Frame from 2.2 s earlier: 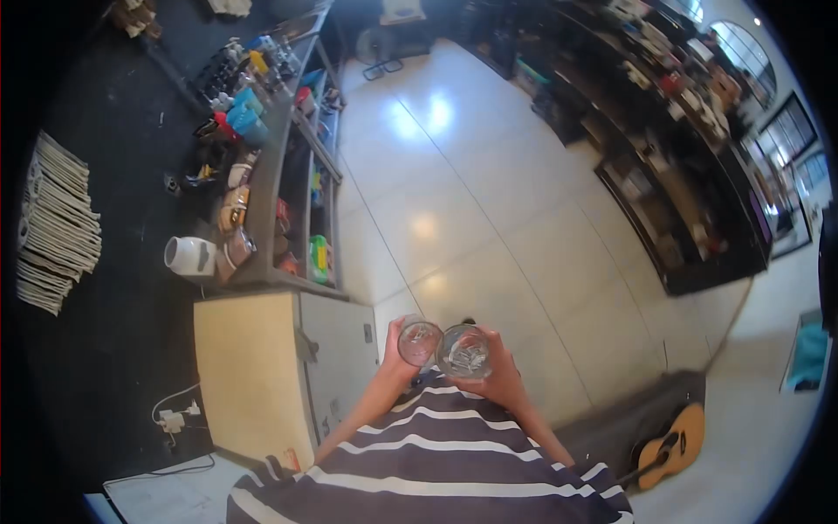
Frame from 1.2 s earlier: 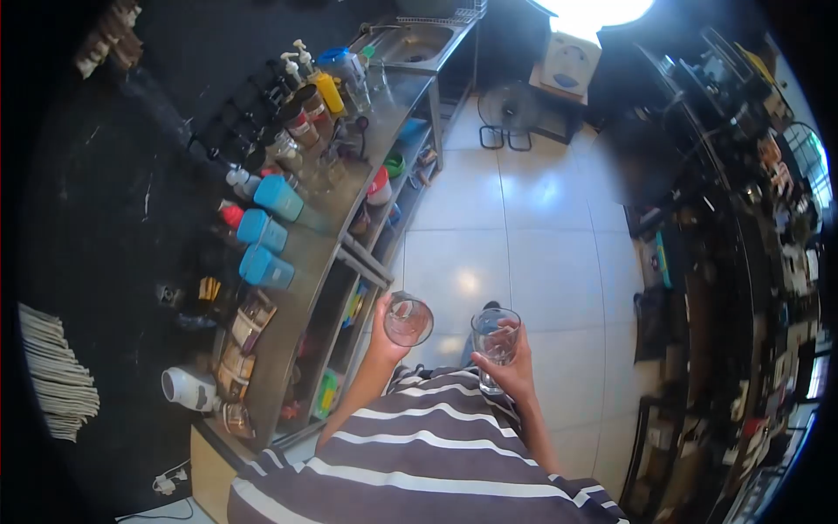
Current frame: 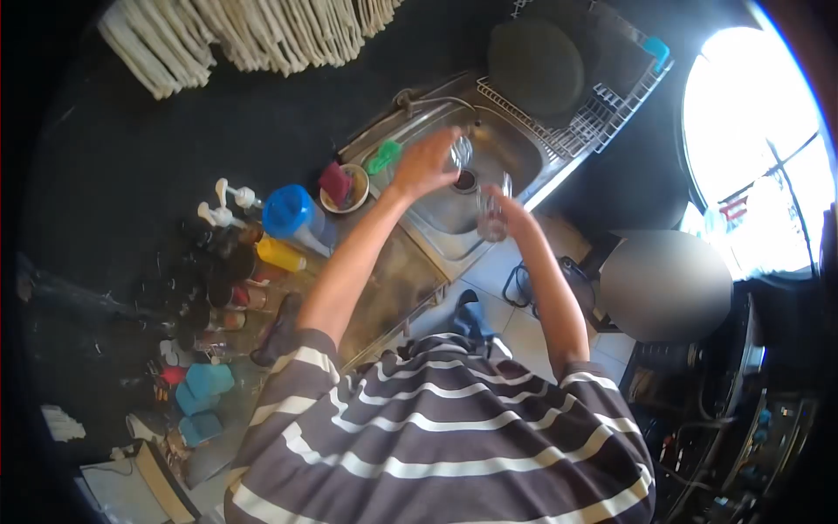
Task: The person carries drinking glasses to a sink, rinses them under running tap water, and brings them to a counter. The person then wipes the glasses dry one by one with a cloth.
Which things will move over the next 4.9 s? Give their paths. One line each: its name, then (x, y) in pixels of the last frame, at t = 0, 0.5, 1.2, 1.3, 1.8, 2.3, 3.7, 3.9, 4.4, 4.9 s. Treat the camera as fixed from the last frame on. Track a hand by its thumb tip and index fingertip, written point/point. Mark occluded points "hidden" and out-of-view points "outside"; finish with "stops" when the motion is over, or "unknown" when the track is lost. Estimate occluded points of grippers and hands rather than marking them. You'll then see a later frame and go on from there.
clear drinking glass: (454, 152) (442, 63) (458, 223) (459, 244) (360, 339) (296, 415) (294, 392) (302, 385) (274, 374) (264, 366)
clear drinking glass: (494, 207) (541, 98) (515, 191) (510, 199) (407, 260) (298, 355) (289, 328) stops
left hand: (457, 165)/(448, 130) (477, 65)/(443, 41) (432, 190)/(450, 195) (433, 211)/(450, 216) (325, 330)/(343, 322) (267, 409)/(282, 403) (269, 395)/(281, 380) (275, 395)/(288, 379) (278, 389)/(296, 385) (266, 378)/(240, 384)
right hand: (489, 186)/(491, 194) (529, 87)/(530, 89) (511, 172)/(502, 191) (505, 182)/(496, 200) (403, 271)/(399, 247) (304, 376)/(293, 336) (297, 353)/(295, 314) (310, 399)/(301, 359) (275, 391)/(263, 361) (269, 385)/(257, 345)

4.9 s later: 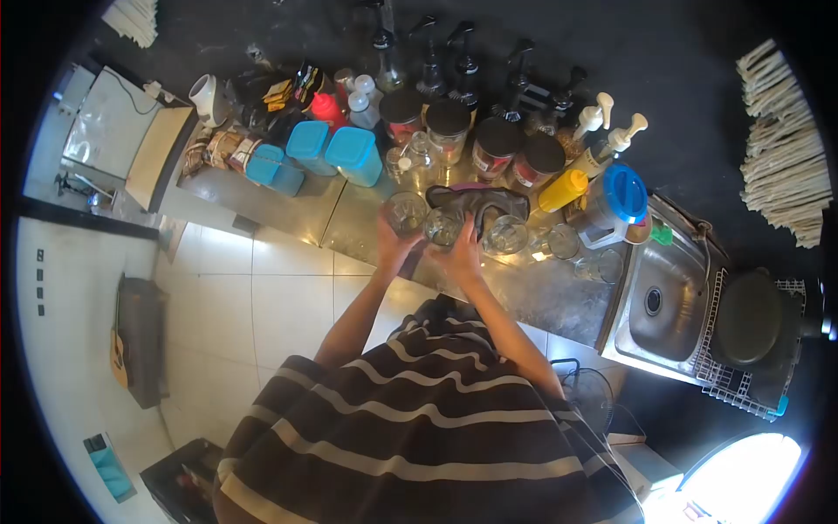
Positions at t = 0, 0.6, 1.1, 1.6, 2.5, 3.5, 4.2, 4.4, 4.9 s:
clear drinking glass: (405, 214) (401, 214) (363, 237) (343, 243) (389, 328) (379, 430) (292, 293) (314, 269) (401, 281)
purple and grey cloth: (478, 204) (460, 205) (461, 191) (545, 146) (598, 324) (492, 364) (412, 290) (440, 301) (494, 292)
left hand: (421, 232)/(391, 204) (418, 225)/(389, 202) (390, 245)/(350, 227) (372, 248)/(328, 227) (412, 345)/(369, 311) (361, 467)/(408, 401) (269, 330)/(319, 262) (309, 285)/(329, 221) (409, 294)/(396, 231)
right hand: (430, 249)/(469, 213) (483, 203)/(471, 199) (490, 181)/(482, 163) (578, 156)/(603, 127) (626, 348)/(620, 319) (541, 377)/(542, 342) (407, 302)/(412, 264) (408, 299)/(409, 283) (476, 294)/(484, 275)

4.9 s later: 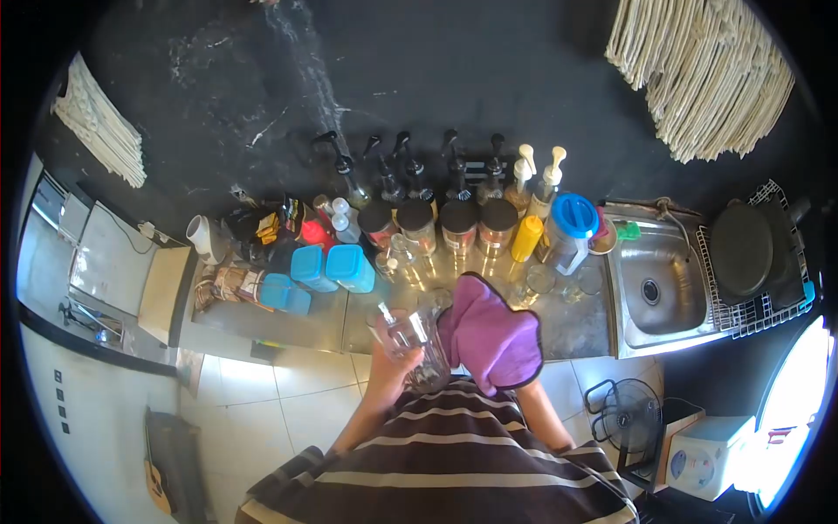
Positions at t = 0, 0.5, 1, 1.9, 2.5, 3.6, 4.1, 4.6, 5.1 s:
clear drinking glass: (414, 347) (439, 360) (466, 350) (483, 357) (465, 381) (409, 371) (374, 359) (342, 315) (332, 291)
purple and grey cloth: (490, 335) (559, 338) (554, 332) (513, 384) (499, 385) (446, 371) (389, 357) (340, 322) (332, 296)
left hand: (422, 352)/(399, 312) (442, 370)/(421, 326) (485, 371)/(453, 319) (458, 361)/(475, 357) (437, 363)/(444, 353) (362, 349)/(388, 342) (349, 340)/(378, 341) (352, 351)/(348, 336) (310, 296)/(333, 287)
right hand: (474, 340)/(476, 324) (540, 360)/(544, 343) (551, 356)/(550, 328) (502, 384)/(495, 347) (487, 409)/(481, 375) (449, 381)/(446, 345) (406, 360)/(387, 332) (346, 328)/(365, 298) (322, 323)/(352, 285)

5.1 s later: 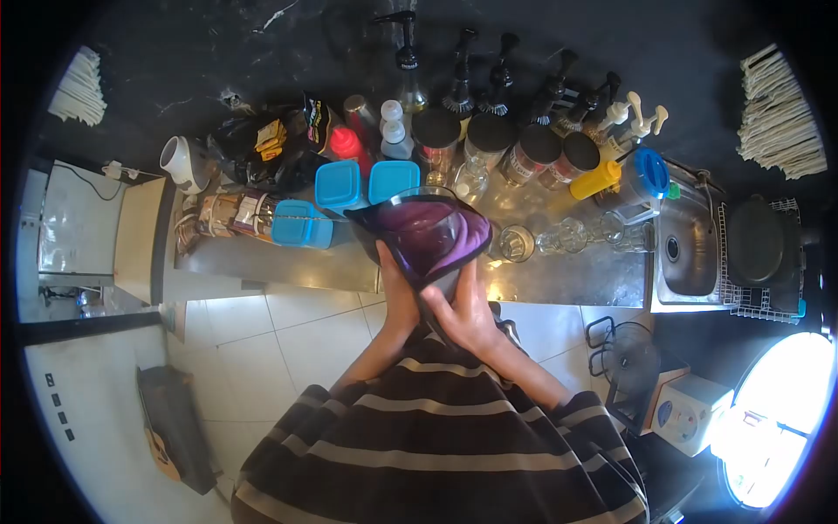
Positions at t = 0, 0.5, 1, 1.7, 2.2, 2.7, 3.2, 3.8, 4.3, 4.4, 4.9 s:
clear drinking glass: (426, 238) (426, 247) (432, 239) (430, 243) (425, 243) (409, 259) (406, 259) (424, 269) (479, 320) (481, 333) (497, 395)
purple and grey cloth: (426, 246) (433, 260) (442, 255) (432, 258) (424, 256) (421, 272) (411, 272) (429, 282) (482, 333) (488, 345) (499, 404)
left hand: (394, 249)/(411, 228) (400, 237)/(411, 223) (420, 251)/(427, 219) (426, 262)/(410, 229) (412, 262)/(405, 231) (364, 236)/(408, 227) (369, 244)/(407, 236) (415, 272)/(425, 255) (488, 351)/(470, 309) (484, 355)/(478, 322) (485, 408)/(490, 381)
right hand: (419, 289)/(458, 231) (443, 267)/(456, 271) (451, 307)/(466, 253) (422, 298)/(462, 233) (412, 299)/(453, 234) (418, 305)/(449, 249) (408, 308)/(440, 255) (429, 313)/(455, 269) (489, 351)/(496, 319) (499, 366)/(502, 344) (522, 410)/(508, 408)

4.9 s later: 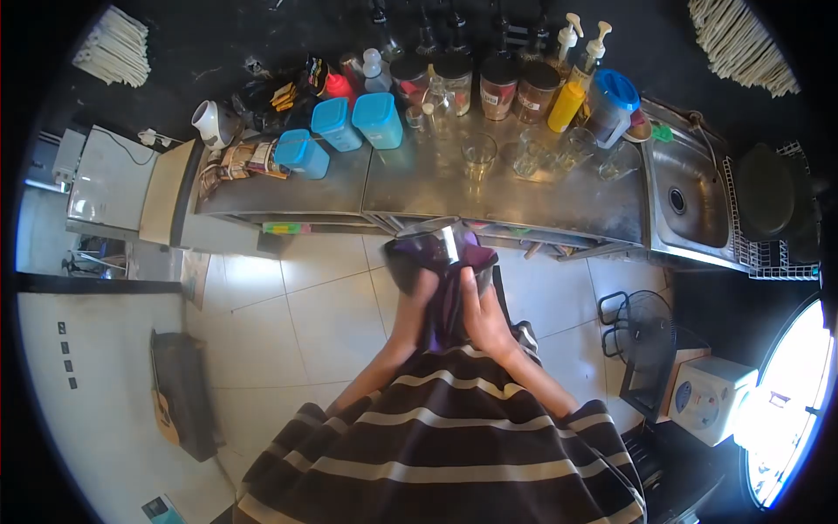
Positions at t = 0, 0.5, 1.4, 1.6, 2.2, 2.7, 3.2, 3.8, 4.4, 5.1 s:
clear drinking glass: (437, 259) (404, 265) (312, 217) (317, 221) (332, 220) (319, 205) (328, 199) (335, 213) (291, 243) (314, 317)
purple and grey cloth: (441, 272) (407, 273) (316, 233) (319, 233) (339, 231) (325, 213) (317, 209) (295, 226) (278, 270) (311, 352)
left hand: (423, 270)/(435, 252) (375, 255)/(400, 243) (294, 225)/(326, 217) (297, 221)/(330, 213) (303, 219)/(341, 207) (296, 204)/(335, 195) (303, 199)/(323, 188) (249, 200)/(299, 184) (248, 272)/(282, 249) (318, 338)/(307, 307)
right hand: (463, 274)/(455, 283) (413, 274)/(421, 259) (306, 238)/(326, 220) (315, 233)/(331, 220) (344, 233)/(355, 231) (332, 213)/(337, 218) (316, 215)/(342, 197) (344, 208)/(340, 203) (282, 270)/(315, 224) (317, 347)/(339, 311)

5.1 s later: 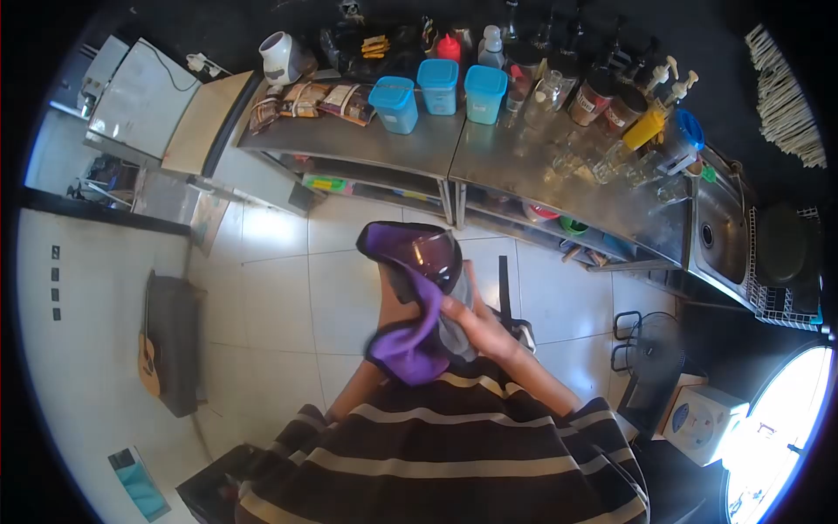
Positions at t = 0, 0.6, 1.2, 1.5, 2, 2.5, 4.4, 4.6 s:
clear drinking glass: (429, 266) (443, 310) (468, 313) (488, 293) (506, 293) (515, 289) (532, 340) hidden
purple and grey cloth: (416, 305) (439, 350) (453, 347) (482, 303) (495, 319) (509, 304) (572, 323) (571, 357)
left hand: (433, 290)/(412, 255) (456, 349)/(450, 322) (473, 330)/(476, 304) (499, 322)/(484, 293) (491, 308)/(501, 284) (521, 321)/(502, 285) (538, 365)/(545, 291) (541, 404)/(566, 345)
right hand: (444, 297)/(454, 265) (473, 332)/(481, 305) (474, 353)/(501, 298) (515, 322)/(521, 301) (515, 338)/(536, 282) (540, 323)/(547, 283) (598, 358)/(580, 331) (539, 394)/(536, 387)

